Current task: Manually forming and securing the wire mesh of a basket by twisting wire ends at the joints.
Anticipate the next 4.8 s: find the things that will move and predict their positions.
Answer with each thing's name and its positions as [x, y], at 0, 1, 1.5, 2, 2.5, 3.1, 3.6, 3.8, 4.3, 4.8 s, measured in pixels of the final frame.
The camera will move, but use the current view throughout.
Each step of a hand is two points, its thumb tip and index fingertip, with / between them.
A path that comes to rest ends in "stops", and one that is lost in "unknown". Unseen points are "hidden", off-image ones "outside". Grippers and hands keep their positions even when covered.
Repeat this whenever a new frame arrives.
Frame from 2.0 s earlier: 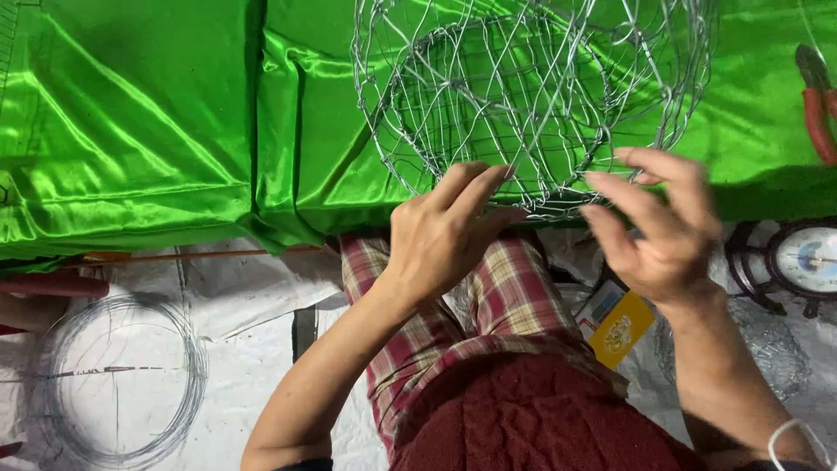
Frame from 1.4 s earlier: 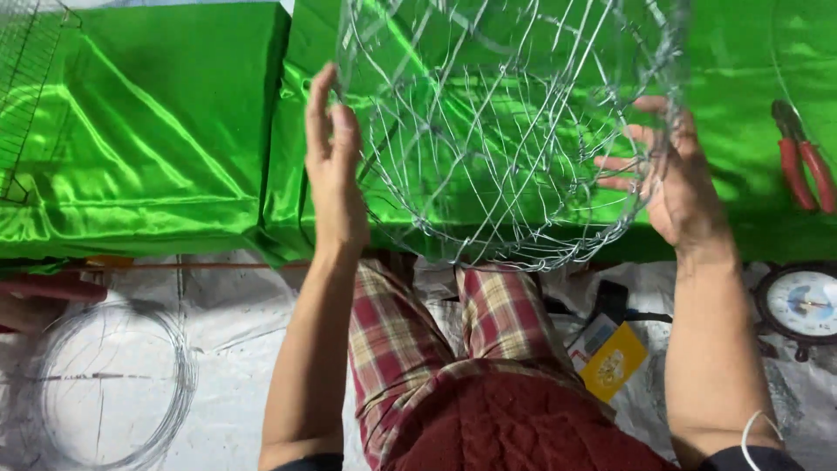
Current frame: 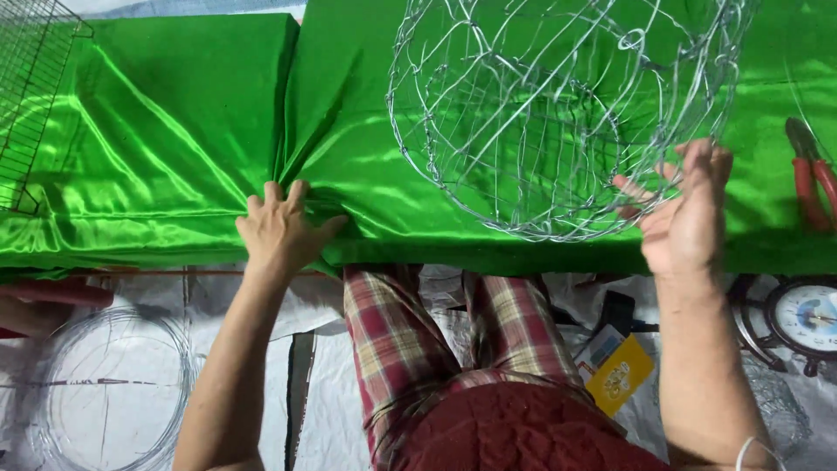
large woven wire basket: [562, 98] [513, 113] [509, 99] [516, 110] [514, 104] [524, 118] [506, 126] [506, 126] [507, 128] [513, 108]
left hand: [343, 220]/[298, 181] [488, 221]/[496, 192] [449, 200]/[433, 169] [341, 134]/[349, 89] [304, 67]/[345, 28] [361, 73]/[384, 89] [343, 114]/[326, 84] [492, 215]/[453, 143] [509, 235]/[477, 157] [346, 136]/[326, 101]
right hand: [699, 155]/[691, 159] [550, 217]/[587, 202] [611, 186]/[642, 139] [677, 123]/[660, 74] [615, 189]/[653, 135] [623, 196]/[646, 149] [621, 207]/[704, 147] [554, 227]/[609, 153] [533, 231]/[588, 217] [651, 161]/[668, 121]

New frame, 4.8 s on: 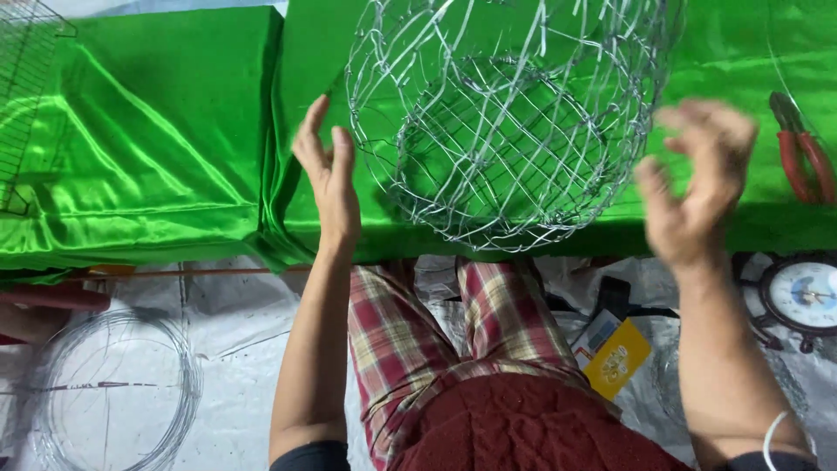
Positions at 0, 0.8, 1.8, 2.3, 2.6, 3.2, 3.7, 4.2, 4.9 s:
large woven wire basket: [507, 105] [531, 114] [509, 122] [512, 124] [508, 117] [518, 124] [527, 115] [526, 119] [526, 128]
left hand: [343, 135]/[323, 102] [349, 53]/[386, 44] [507, 205]/[473, 221] [507, 205]/[466, 216] [497, 222]/[473, 186] [355, 164]/[363, 131] [340, 85]/[347, 55] [524, 227]/[514, 174] [516, 226]/[520, 174]
right hand: [643, 152]/[659, 114] [643, 197]/[671, 142] [542, 194]/[578, 203] [538, 197]/[573, 196] [555, 202]/[587, 171] [689, 115]/[643, 93] [663, 151]/[657, 126] [551, 224]/[577, 189] [547, 198]/[579, 213]

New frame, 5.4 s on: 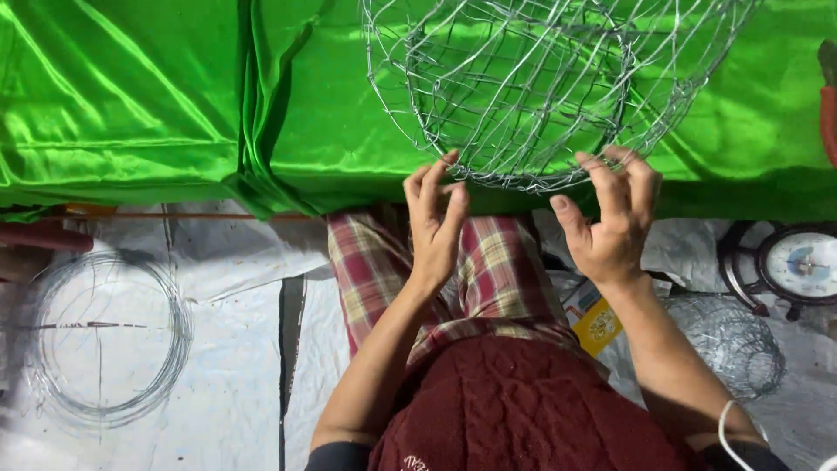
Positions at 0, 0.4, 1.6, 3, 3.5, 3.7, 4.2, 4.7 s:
large woven wire basket: [543, 63] [549, 64] [553, 40] [587, 42] [593, 50] [593, 47] [554, 40] [548, 48]
left hand: [466, 189]/[454, 153] [459, 172]/[463, 187] [295, 67]/[324, 29] outside outside/[387, 5] outside outside/[381, 13] outside
right hand: [551, 196]/[578, 157] [548, 182]/[582, 187] [771, 55]/[765, 0] [721, 89]/[720, 47] [726, 88]/[704, 60] [734, 86]/[702, 74] [713, 68]/[680, 62] [731, 72]/[684, 72]

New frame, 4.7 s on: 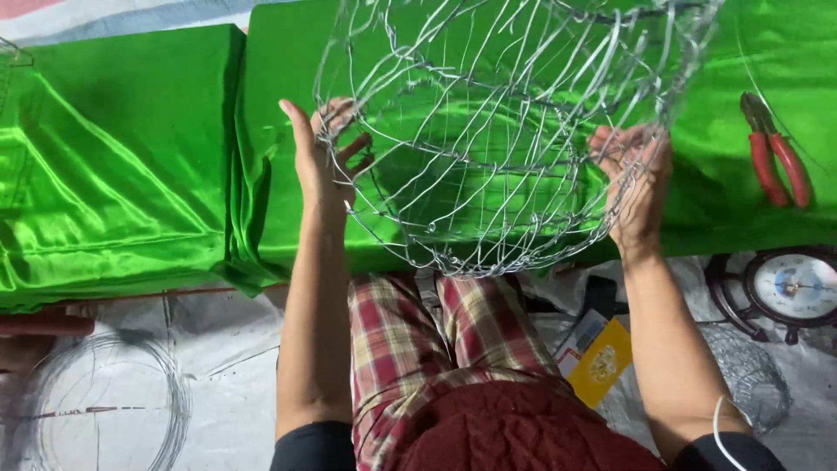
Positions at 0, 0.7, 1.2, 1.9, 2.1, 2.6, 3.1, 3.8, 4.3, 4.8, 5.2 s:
large woven wire basket: [504, 124] [512, 121] [481, 125] [475, 114] [473, 114] [446, 108] [453, 108] [462, 118] [465, 126] [474, 115] [457, 115]
left hand: [278, 104]/[338, 92] [296, 45]/[360, 48] [278, 136]/[298, 121] [285, 42]/[321, 29] [278, 124]/[295, 102] [296, 156]/[291, 123] [288, 145]/[293, 119] [266, 122]/[308, 99] [256, 125]/[303, 101] [281, 116]/[307, 110] [267, 109]/[321, 113]
right hand: [664, 134]/[627, 132] [673, 165]/[659, 145] [589, 205]/[573, 234] [446, 296]/[457, 247] [547, 244]/[550, 233] [600, 112]/[588, 89] [608, 109]/[586, 108] [620, 23]/[600, 14] [615, 35]/[604, 4] [616, 31]/[588, 27] [618, 7]/outside

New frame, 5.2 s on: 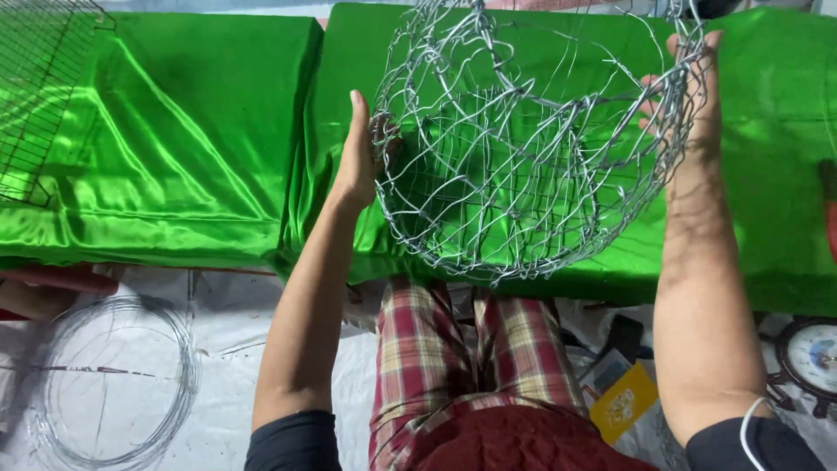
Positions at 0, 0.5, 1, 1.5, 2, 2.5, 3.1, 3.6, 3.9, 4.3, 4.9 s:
large woven wire basket: [530, 137] [528, 148] [524, 138] [516, 125] [522, 124] [520, 132] [515, 130] [597, 135] [579, 119] [581, 137] [558, 153]
left hand: [350, 103]/[389, 115] [339, 100]/[391, 105] [350, 57]/[353, 39] [411, 19]/outside [359, 185]/[363, 166] [351, 180]/[365, 152] [344, 174]/[350, 144] [394, 115]/[426, 93] [393, 126]/[396, 101] [378, 209]/[351, 180] [522, 271]/[509, 246]
right hand: [721, 58]/[672, 37] [670, 84]/[673, 50] [697, 86]/[663, 60] [724, 60]/[674, 17] [656, 52]/[638, 30] [688, 67]/[635, 53] [690, 75]/[656, 74] [810, 137]/[777, 148] [772, 148]/[733, 152] [699, 216]/[706, 187] [574, 277]/[582, 254]

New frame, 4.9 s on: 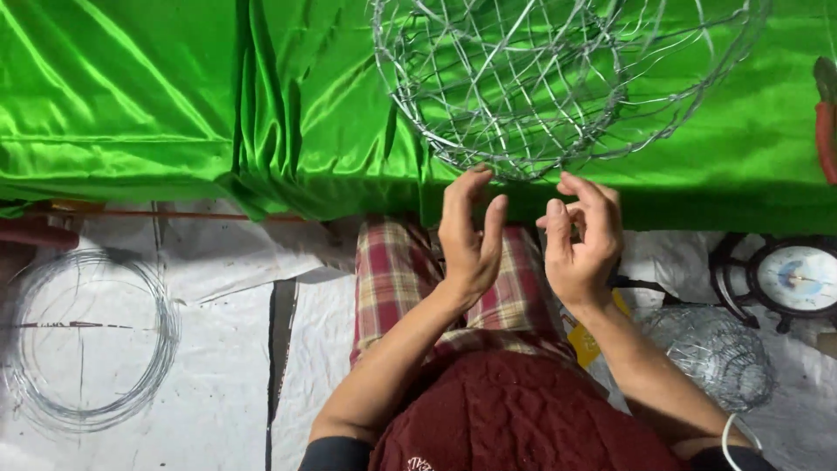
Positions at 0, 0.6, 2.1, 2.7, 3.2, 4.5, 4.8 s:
large woven wire basket: [543, 55] [547, 79] [561, 80] [575, 76] [563, 85] [554, 66] [554, 57]
left hand: [504, 196]/[489, 169] [515, 182]/[519, 183] [541, 182]/[527, 191] [541, 190]/[523, 201] [526, 229]/[532, 208] [558, 162]/[552, 113] [493, 177]/[472, 150]
right hand: [559, 198]/[567, 173] [536, 175]/[562, 161] [600, 178]/[568, 184] [584, 181]/[576, 170] [656, 172]/[690, 134] [563, 149]/[602, 141] [578, 144]/[612, 131]

